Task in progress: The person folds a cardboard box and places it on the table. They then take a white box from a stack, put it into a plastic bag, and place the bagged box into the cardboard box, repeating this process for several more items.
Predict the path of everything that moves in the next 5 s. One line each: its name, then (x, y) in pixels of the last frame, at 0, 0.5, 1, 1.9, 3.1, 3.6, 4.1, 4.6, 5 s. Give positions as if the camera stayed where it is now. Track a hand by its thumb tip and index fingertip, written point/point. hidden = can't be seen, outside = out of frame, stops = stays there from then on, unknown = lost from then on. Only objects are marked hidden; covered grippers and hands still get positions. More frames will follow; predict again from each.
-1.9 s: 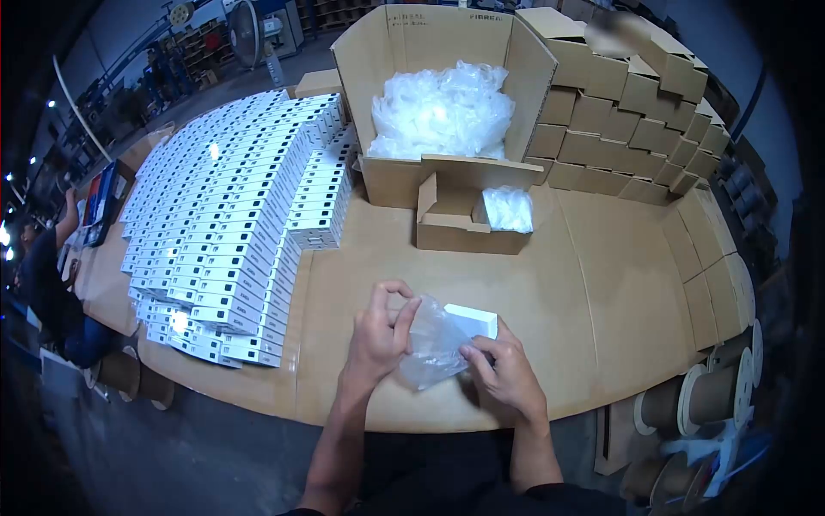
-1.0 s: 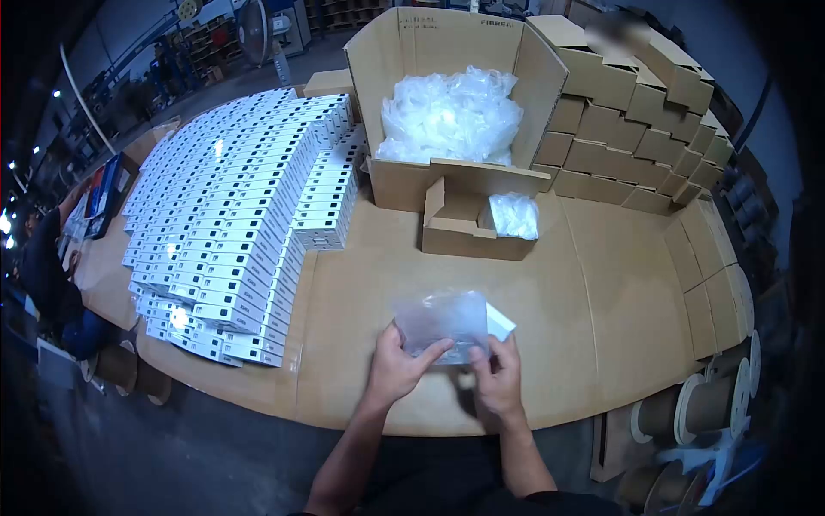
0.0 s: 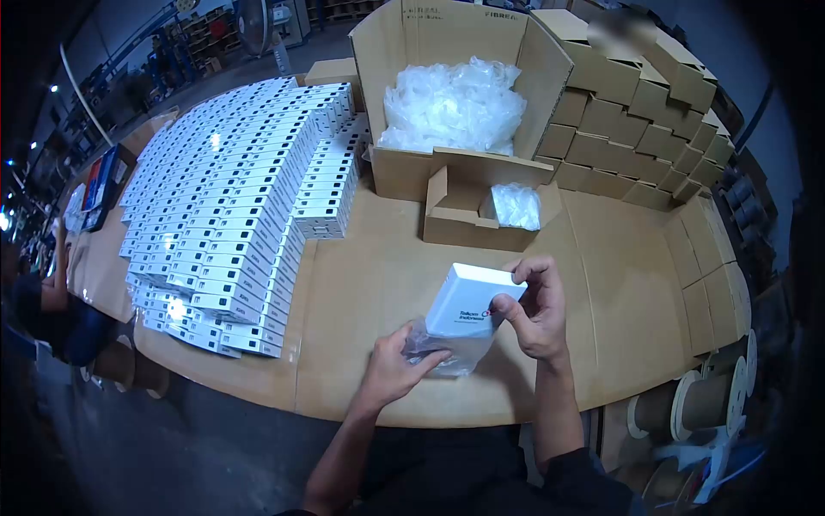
small white product box: (472, 307) (495, 290) (449, 300) (435, 319) (433, 316) (440, 323) (449, 294) (487, 187) (492, 196)
clear plastic bag: (445, 348) (452, 346) (447, 341) (433, 323) (429, 312) (432, 323) (444, 295) (487, 185) (492, 193)
left hand: (446, 352)/(435, 331) (446, 356)/(434, 330) (448, 351)/(436, 322) (394, 312)/(408, 287) (397, 301)/(414, 306) (406, 313)/(414, 298) (432, 309)/(435, 279) (427, 256)/(431, 214) (429, 257)/(429, 215)
right hand: (494, 297)/(516, 279) (506, 287)/(523, 267) (473, 288)/(451, 290) (472, 303)/(469, 298) (448, 336)/(442, 315) (458, 331)/(455, 308) (481, 312)/(475, 299) (500, 208)/(506, 205) (495, 202)/(502, 193)

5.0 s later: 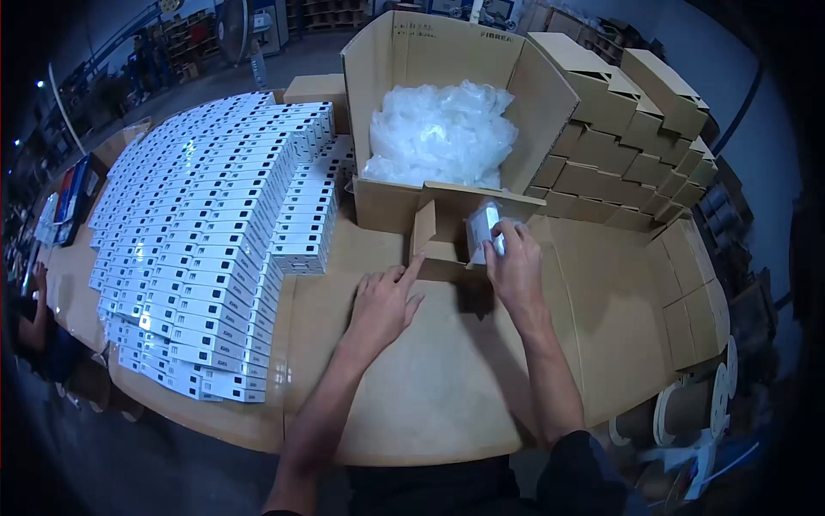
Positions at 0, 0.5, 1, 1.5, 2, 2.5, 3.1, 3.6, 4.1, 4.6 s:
small white product box: hidden hidden (290, 268) (288, 259) (335, 255) (505, 144) (482, 102) (485, 125) (517, 255) (489, 343)
clear plastic bag: hidden hidden hidden hidden hidden hidden (448, 115) (463, 122) (458, 301) (437, 370)
left hand: (417, 299)/(418, 255) (416, 293)/(420, 254) (320, 300)/(305, 272) (295, 285)/(292, 259) (334, 294)/(338, 274) (427, 161)/(433, 144) (445, 107)/(442, 104) (444, 69)/(434, 70) (449, 330)/(419, 259) (431, 369)/(424, 355)
right hand: (488, 242)/(496, 233) (479, 252)/(483, 252) (391, 275)/(382, 239) (339, 268)/(321, 228) (362, 268)/(350, 253) (503, 169)/(486, 166) (459, 126)/(468, 109) (499, 125)/(479, 149) (507, 279)/(502, 296) (455, 385)/(468, 359)

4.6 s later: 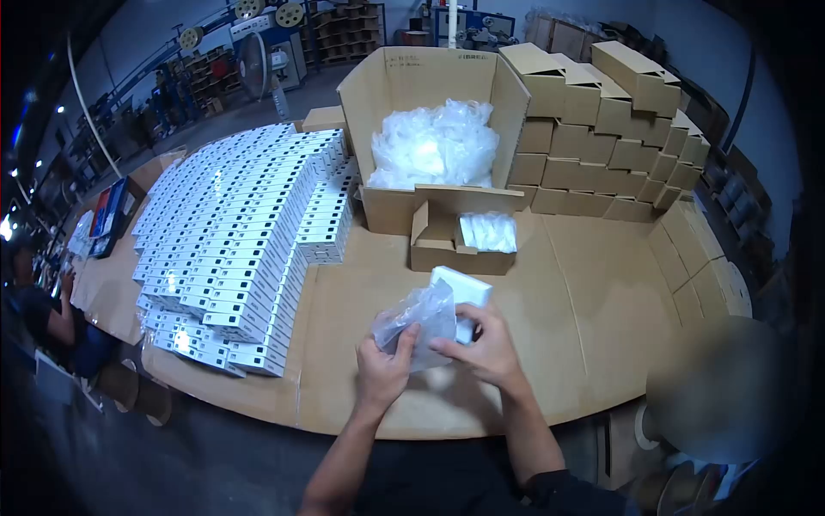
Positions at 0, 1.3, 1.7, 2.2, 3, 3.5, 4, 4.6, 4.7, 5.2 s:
small white product box: (460, 299) (452, 325) (452, 337) (470, 327) (462, 300) (434, 297) (413, 303) (405, 329) stops
clear plastic bag: (418, 325) (423, 334) (418, 351) (424, 326) (423, 346) (428, 346) (423, 343) (411, 346) (409, 343) (408, 334)
left hand: (411, 321)/(407, 313) (411, 333)/(403, 319) (405, 323)/(397, 324) (397, 330)/(382, 304) (427, 360)/(413, 334) (431, 358)/(413, 330) (430, 360)/(413, 328) (380, 338)/(401, 332) (379, 338)/(397, 330) (366, 336)/(372, 308)
right hand: (434, 338)/(446, 318) (435, 349)/(442, 343) (441, 357)/(447, 353) (450, 347)/(458, 342) (479, 320)/(472, 311) (464, 312)/(445, 307) (440, 301)/(425, 280) (433, 322)/(429, 287) (430, 333)/(438, 301) (438, 329)/(441, 325)

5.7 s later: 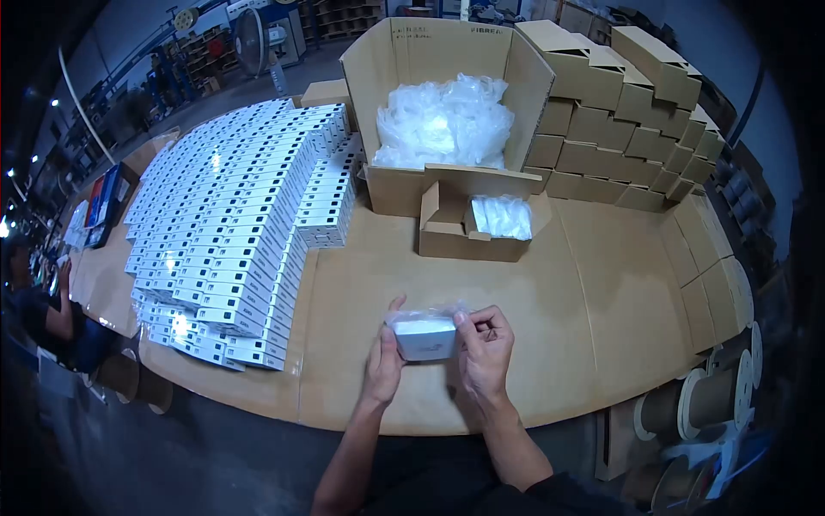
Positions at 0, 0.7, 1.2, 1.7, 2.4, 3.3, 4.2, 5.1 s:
small white product box: (425, 337) (428, 333) (434, 329) (447, 274) (469, 205) (469, 215) stops
clear plastic bag: (425, 330) (427, 327) (428, 326) (439, 274) (469, 203) (469, 215) stops
small white product box: hidden hidden hidden hidden hidden (311, 231) (317, 238) (506, 86)
left hand: (387, 326)/(399, 302) (395, 319)/(409, 321) (409, 331)/(410, 304) (417, 297)/(412, 257) (424, 271)/(422, 225) (330, 254)/(317, 220) (321, 254)/(319, 237) (459, 89)/(450, 78)
right hand: (460, 313)/(467, 322) (440, 345)/(434, 327) (449, 338)/(447, 317) (481, 293)/(478, 284) (474, 226)/(479, 217) (396, 240)/(390, 211) (354, 230)/(343, 189) (496, 103)/(489, 83)

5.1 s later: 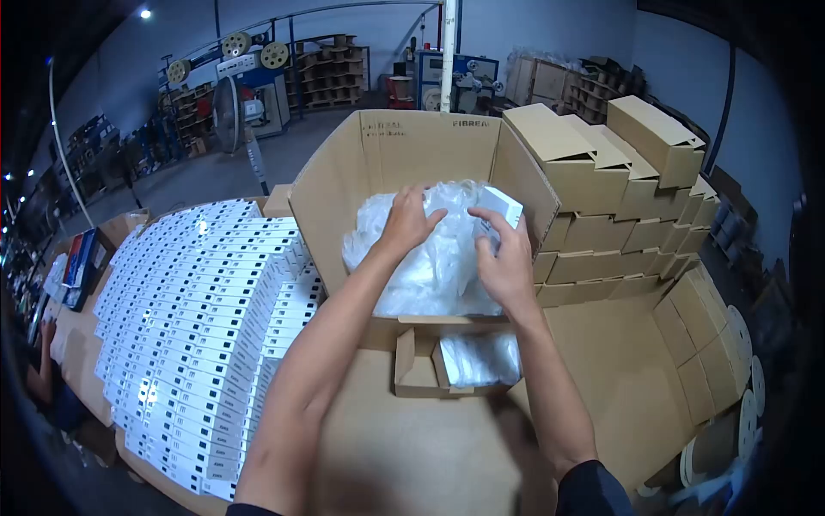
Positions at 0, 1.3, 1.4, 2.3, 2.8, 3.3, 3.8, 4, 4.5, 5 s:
small white product box: (496, 215) (482, 202) (486, 240) (459, 475) (467, 483) (464, 490) (469, 496) (462, 494) (477, 499) (418, 511)
clear plastic bag: (442, 206) (424, 213) (425, 256) (426, 513) (415, 504) (429, 511) (417, 497) (409, 493) (427, 502) (418, 504)
left hand: (438, 204)/(428, 190) (405, 201)/(408, 214) (400, 246)/(404, 258) outside (353, 493)/(348, 478) (418, 513)/(405, 506) (337, 486)/(330, 460) outside/(410, 489) outside/(415, 498) outside/(403, 490)
right hand: (483, 238)/(475, 211) (438, 232)/(459, 225) (432, 286)/(458, 250) (462, 482)/(449, 475) (446, 502)/(451, 497) (446, 511)/(449, 506) (459, 510)/(460, 510) (450, 510)/(450, 508) (489, 503)/(485, 507) outside

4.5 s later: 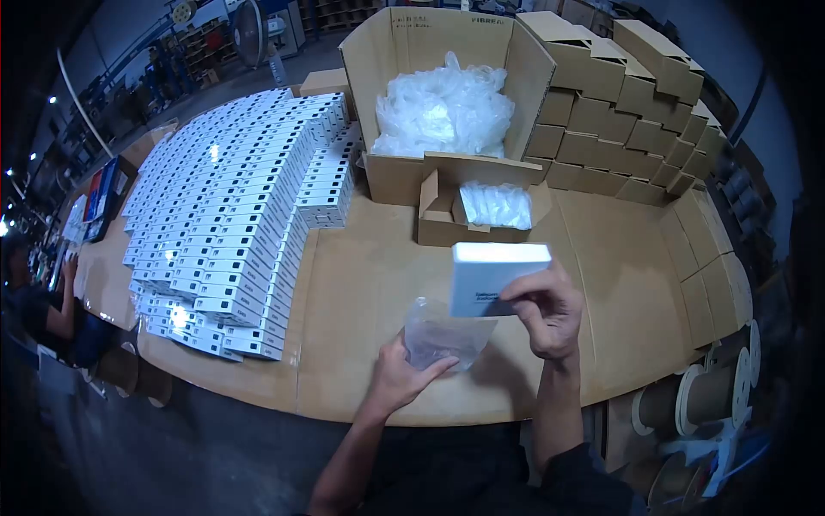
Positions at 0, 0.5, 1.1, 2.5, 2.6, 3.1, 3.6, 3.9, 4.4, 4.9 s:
small white product box: (499, 279) (443, 295) (435, 305) (434, 331) (434, 331) (428, 331) (435, 327) (430, 321) (467, 195) (458, 195)
clear plastic bag: (446, 334) (437, 337) (436, 331) (430, 328) (430, 327) (425, 326) (431, 327) (424, 322) (468, 192) (458, 193)
left hand: (452, 359)/(435, 331) (444, 352)/(424, 321) (433, 340)/(427, 317) (409, 319)/(420, 314) (407, 316)/(418, 316) (388, 311)/(398, 314) (419, 331)/(419, 302) (421, 333)/(425, 315) (418, 272)/(415, 225) (426, 264)/(421, 215)
right hand: (510, 300)/(507, 294) (463, 324)/(458, 309) (460, 282)/(468, 274) (465, 307)/(467, 304) (465, 311)/(466, 304) (447, 339)/(441, 316) (453, 338)/(451, 313) (454, 337)/(452, 320) (493, 220)/(501, 218) (462, 208)/(468, 202)

